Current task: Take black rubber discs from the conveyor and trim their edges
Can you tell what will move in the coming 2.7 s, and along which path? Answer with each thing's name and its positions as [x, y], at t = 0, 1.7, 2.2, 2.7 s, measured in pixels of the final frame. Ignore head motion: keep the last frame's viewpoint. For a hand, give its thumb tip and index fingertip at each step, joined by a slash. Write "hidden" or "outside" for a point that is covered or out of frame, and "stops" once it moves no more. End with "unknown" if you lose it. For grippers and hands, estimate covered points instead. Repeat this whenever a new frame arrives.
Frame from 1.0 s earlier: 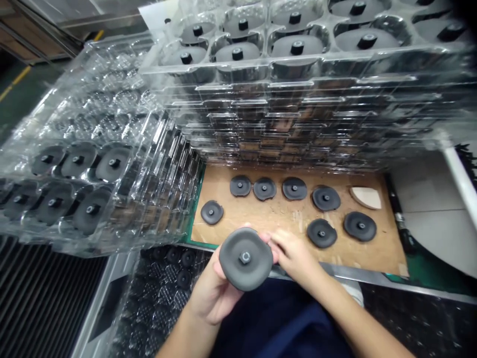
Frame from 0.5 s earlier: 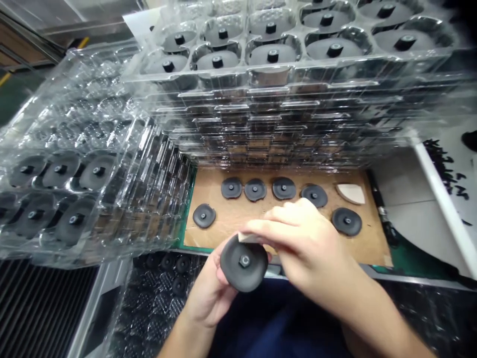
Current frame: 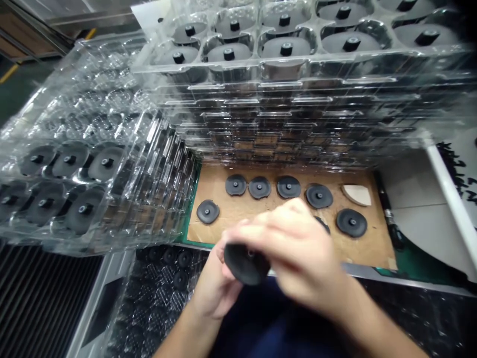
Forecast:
black rubber disc: [247, 261] hidden [232, 256] [243, 260]
right hand: [262, 242]/[235, 245] [252, 254]/[225, 265] [268, 221]/[259, 213] [272, 233]/[262, 232]

